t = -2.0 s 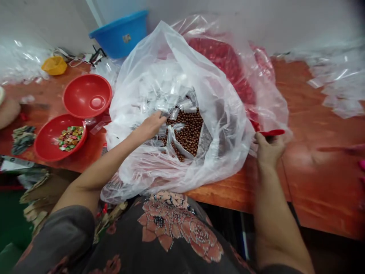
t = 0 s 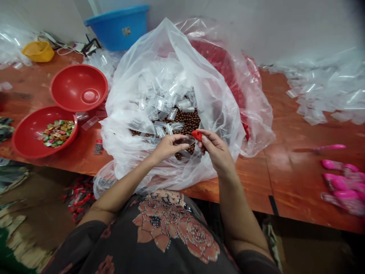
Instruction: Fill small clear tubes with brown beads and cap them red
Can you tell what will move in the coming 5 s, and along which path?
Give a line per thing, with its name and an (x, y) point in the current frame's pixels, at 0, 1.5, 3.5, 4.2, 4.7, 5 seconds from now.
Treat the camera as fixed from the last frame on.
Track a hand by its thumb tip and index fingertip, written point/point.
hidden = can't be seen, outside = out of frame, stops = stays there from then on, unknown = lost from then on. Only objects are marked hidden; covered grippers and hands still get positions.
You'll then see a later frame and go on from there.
small clear tube: (189, 142) (180, 156) (98, 149) stops
red plastic cap: (197, 135) (182, 146) hidden hidden hidden (101, 143)
small clear tube: hidden hidden (183, 138) (188, 130) (190, 134) (193, 145)
red plastic cap: hidden hidden (265, 146) (211, 147) (215, 136) (202, 131)
left hand: (189, 145)/(191, 138) (177, 134)/(190, 145) (185, 135)/(184, 138) (192, 132)/(191, 130) (193, 137)/(192, 133) (194, 149)/(192, 143)
right hand: (201, 136)/(196, 131) (174, 164)/(181, 140) (264, 145)/(281, 136) (219, 149)/(218, 144) (217, 142)/(215, 135) (205, 138)/(202, 129)

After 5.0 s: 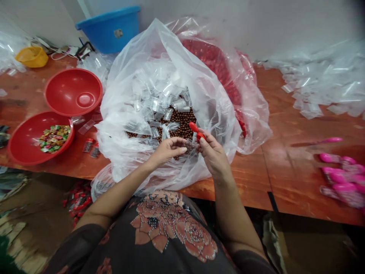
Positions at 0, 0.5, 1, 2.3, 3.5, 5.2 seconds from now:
small clear tube: (189, 145) (183, 147) (178, 151) (166, 150) (171, 149) (90, 145)
red plastic cap: (197, 131) (187, 139) (182, 143) (166, 141) (173, 137) (90, 140)
left hand: (190, 150)/(188, 143) (187, 152)/(189, 146) (186, 156)/(181, 148) (155, 125)/(179, 134) (171, 126)/(183, 134) (91, 138)/(87, 135)
right hand: (201, 138)/(197, 128) (193, 149)/(190, 138) (181, 160)/(185, 140) (185, 135)/(182, 134) (181, 137)/(183, 135) unknown

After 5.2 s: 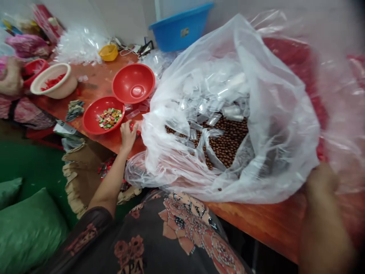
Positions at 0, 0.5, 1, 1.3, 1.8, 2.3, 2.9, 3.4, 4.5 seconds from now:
small clear tube: hidden (197, 131) (221, 145) (232, 142) (231, 139) (238, 137) (237, 145) (233, 156) (218, 165)
red plastic cap: hidden hidden hidden outside (280, 179) (266, 164) (271, 145) (240, 146) (222, 156)
left hand: (136, 123)/(133, 120) (194, 134)/(196, 136) (227, 143)/(222, 146) (241, 145)/(231, 142) (241, 144)/(234, 138) (240, 142)/(236, 134) (240, 151)/(239, 141) (238, 163)/(242, 154) (225, 149)/(231, 151)

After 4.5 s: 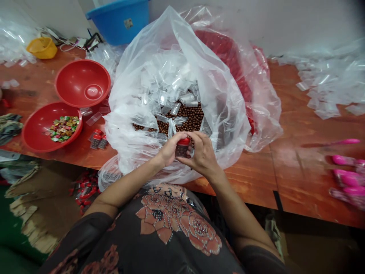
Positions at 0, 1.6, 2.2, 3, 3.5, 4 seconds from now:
small clear tube: hidden (179, 115) (193, 126) (192, 128) (189, 135) (188, 140)
red plastic cap: hidden hidden (257, 141) (227, 130) (208, 128) (191, 131)
left hand: (185, 135)/(190, 135) (183, 120)/(181, 112) (201, 127)/(194, 128) (195, 131)/(187, 114) (190, 142)/(190, 128) (192, 148)/(195, 137)

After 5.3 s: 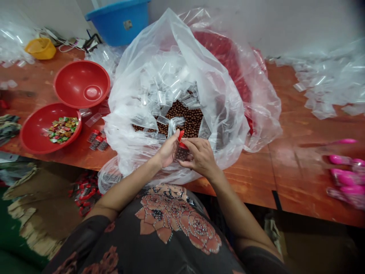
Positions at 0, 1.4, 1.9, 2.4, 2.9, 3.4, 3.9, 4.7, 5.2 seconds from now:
small clear tube: (182, 152) (94, 122) hidden hidden hidden hidden hidden hidden hidden
red plastic cap: (182, 140) (95, 119) hidden hidden hidden hidden hidden hidden hidden
small clear tube: hidden hidden (165, 111) (185, 128) (193, 126) (193, 123) (189, 132) (186, 139) (184, 142)
red plastic cap: hidden hidden hidden hidden (250, 148) (223, 150) (204, 129) (198, 136) (195, 138)
left hand: (182, 129)/(191, 141) (103, 118)/(104, 114) (164, 122)/(166, 123) (184, 127)/(183, 123) (197, 128)/(191, 124) (197, 125)/(192, 115) (196, 137)/(193, 128) (192, 145)/(191, 135) (191, 148)/(191, 139)

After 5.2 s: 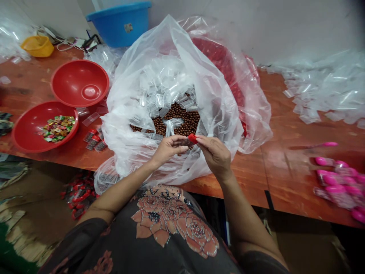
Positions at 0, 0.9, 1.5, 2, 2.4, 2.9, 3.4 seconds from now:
small clear tube: (182, 142) (187, 145) (189, 150) (181, 153) (179, 154) (174, 156) hidden
red plastic cap: (193, 139) (197, 142) (193, 142) (187, 147) (182, 145) (174, 148) hidden
left hand: (189, 148)/(189, 139) (194, 152)/(192, 142) (193, 148)/(189, 143) (182, 137)/(189, 137) (175, 130)/(189, 136) (170, 139)/(178, 138) (108, 134)/(107, 128)
right hand: (199, 145)/(194, 139) (200, 149)/(202, 141) (186, 157)/(194, 138) (185, 160)/(194, 142) (176, 159)/(181, 139) (168, 163)/(170, 142) (167, 165)/(164, 150)

